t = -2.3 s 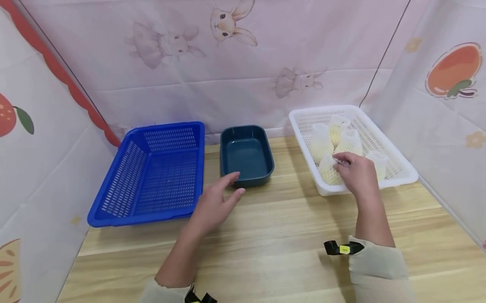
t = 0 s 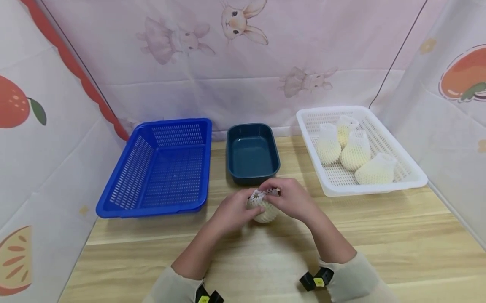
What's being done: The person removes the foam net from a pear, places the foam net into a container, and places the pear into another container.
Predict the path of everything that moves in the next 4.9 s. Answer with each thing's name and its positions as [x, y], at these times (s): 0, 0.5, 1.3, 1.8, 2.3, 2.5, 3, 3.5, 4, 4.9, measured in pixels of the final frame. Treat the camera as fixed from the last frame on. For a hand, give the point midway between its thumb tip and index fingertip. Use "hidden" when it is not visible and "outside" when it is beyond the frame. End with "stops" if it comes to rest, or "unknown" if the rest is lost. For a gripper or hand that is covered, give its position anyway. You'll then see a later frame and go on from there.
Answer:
white foam net: [264, 205] [263, 207] [263, 207] [262, 207] [262, 205] [263, 204] [262, 204] [262, 201] [261, 193] [250, 165]
left hand: [262, 201] [259, 199] [252, 202] [251, 201] [253, 196] [254, 194] [255, 195] [255, 188] [253, 184] [253, 159]
right hand: [258, 194] [258, 197] [268, 199] [269, 198] [268, 194] [267, 193] [264, 193] [260, 191] [254, 188] [248, 167]

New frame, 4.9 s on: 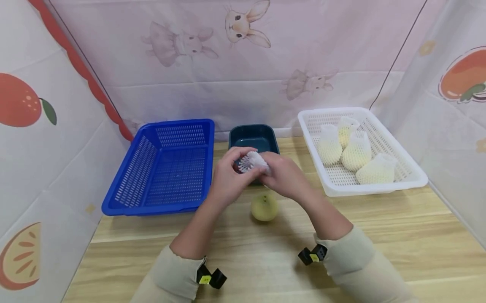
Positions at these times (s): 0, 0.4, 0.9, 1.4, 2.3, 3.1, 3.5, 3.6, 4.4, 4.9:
yellow pear: [265, 207] [265, 207] [265, 207] [265, 207] [265, 207] [265, 207] [265, 207] [265, 209] [264, 201] [256, 188]
left hand: [256, 158] [242, 150] [250, 165] [268, 196] [268, 200] [268, 199] [267, 200] [267, 201] [257, 185] [248, 172]
right hand: [251, 166] [256, 155] [256, 156] [253, 162] [247, 171] [249, 164] [257, 169] [259, 171] [254, 188] [248, 187]

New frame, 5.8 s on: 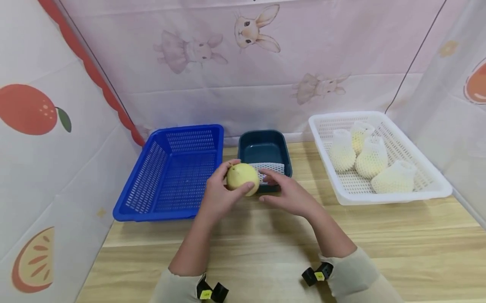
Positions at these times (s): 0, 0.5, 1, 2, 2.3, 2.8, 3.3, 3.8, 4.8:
yellow pear: [243, 179] [198, 179] [200, 195] [201, 198] stops
left hand: [243, 172] [201, 173] [202, 194] [204, 192] [207, 170] [266, 179] [267, 185] unknown
right hand: [254, 185] [259, 190] [259, 189] [259, 191] [260, 189] [285, 176] [380, 156] [397, 165] [401, 167]

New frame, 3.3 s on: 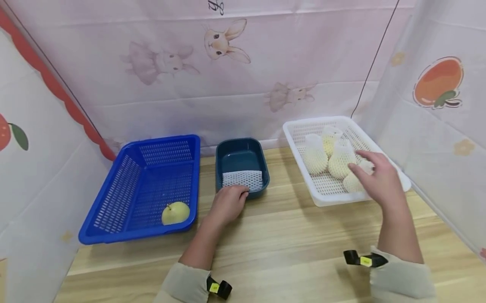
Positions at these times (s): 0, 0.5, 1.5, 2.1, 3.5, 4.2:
yellow pear: [355, 180] [355, 180] [357, 181] [359, 179] [266, 221] [257, 229]
white foam net: [358, 176] [358, 176] [358, 177] [360, 175] [264, 217] [256, 225]
right hand: [347, 157] [363, 165] [366, 166] [368, 162] [259, 203] [253, 210]

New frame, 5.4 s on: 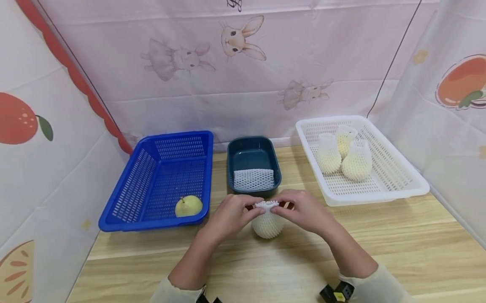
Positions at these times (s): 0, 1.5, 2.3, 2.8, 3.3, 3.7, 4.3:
white foam net: [267, 219] [269, 205] [256, 199] [253, 190] [258, 176] [259, 159] [248, 156]
left hand: [262, 206] [263, 196] [265, 192] [238, 180] [238, 167] [247, 176] [251, 192]
right hand: [266, 208] [256, 206] [244, 208] [257, 197] [269, 169] [271, 159] [258, 154]

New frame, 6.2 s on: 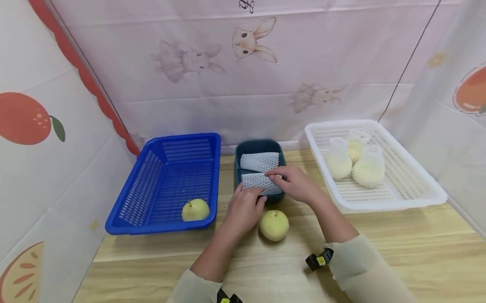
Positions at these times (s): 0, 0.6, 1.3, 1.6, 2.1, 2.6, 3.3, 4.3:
yellow pear: [274, 225] [274, 225] [278, 225] [276, 220] [275, 215] [266, 199] [260, 192] [223, 194]
left hand: [262, 193] [271, 210] [274, 213] [277, 211] [278, 206] [264, 188] [256, 181] [224, 185]
right hand: [264, 176] [271, 208] [272, 213] [269, 209] [268, 204] [267, 193] [255, 191] [229, 198]

